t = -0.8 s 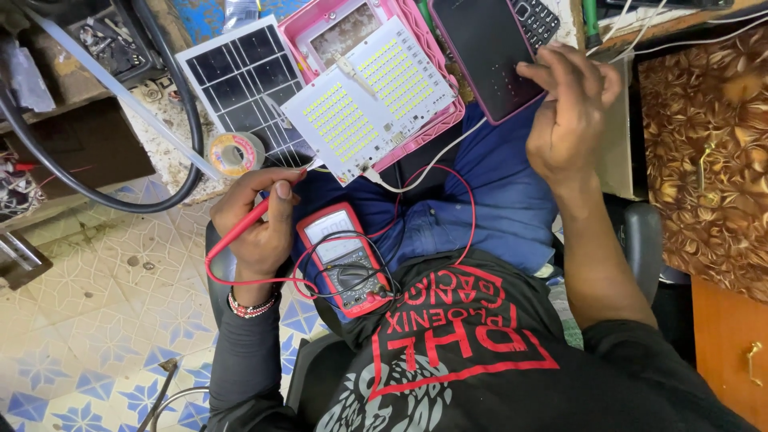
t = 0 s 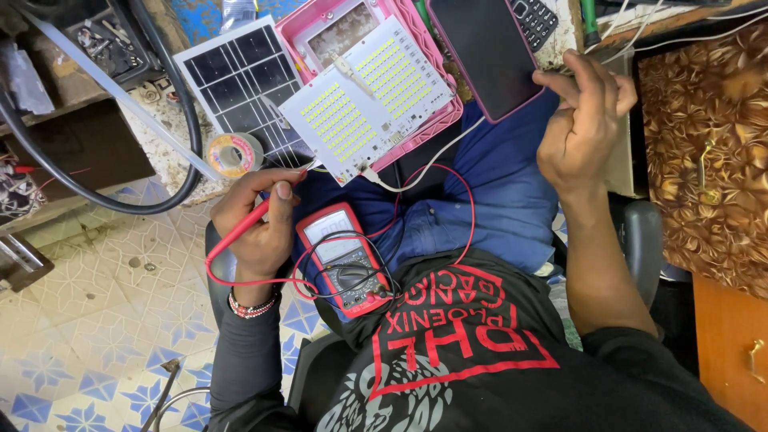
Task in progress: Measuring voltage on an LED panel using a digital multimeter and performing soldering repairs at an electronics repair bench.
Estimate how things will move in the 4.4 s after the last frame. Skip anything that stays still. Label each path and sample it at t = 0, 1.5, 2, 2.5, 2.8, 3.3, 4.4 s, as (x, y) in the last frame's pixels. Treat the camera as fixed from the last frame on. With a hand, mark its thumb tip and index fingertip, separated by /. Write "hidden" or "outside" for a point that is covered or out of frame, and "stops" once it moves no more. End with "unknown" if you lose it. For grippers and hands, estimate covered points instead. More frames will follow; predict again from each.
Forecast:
right hand: (573, 110)/(564, 56) (531, 80)/(548, 26) (525, 80)/(543, 27) (532, 80)/(550, 26) (532, 79)/(546, 28) (531, 79)/(545, 28) (504, 67)/(512, 15)

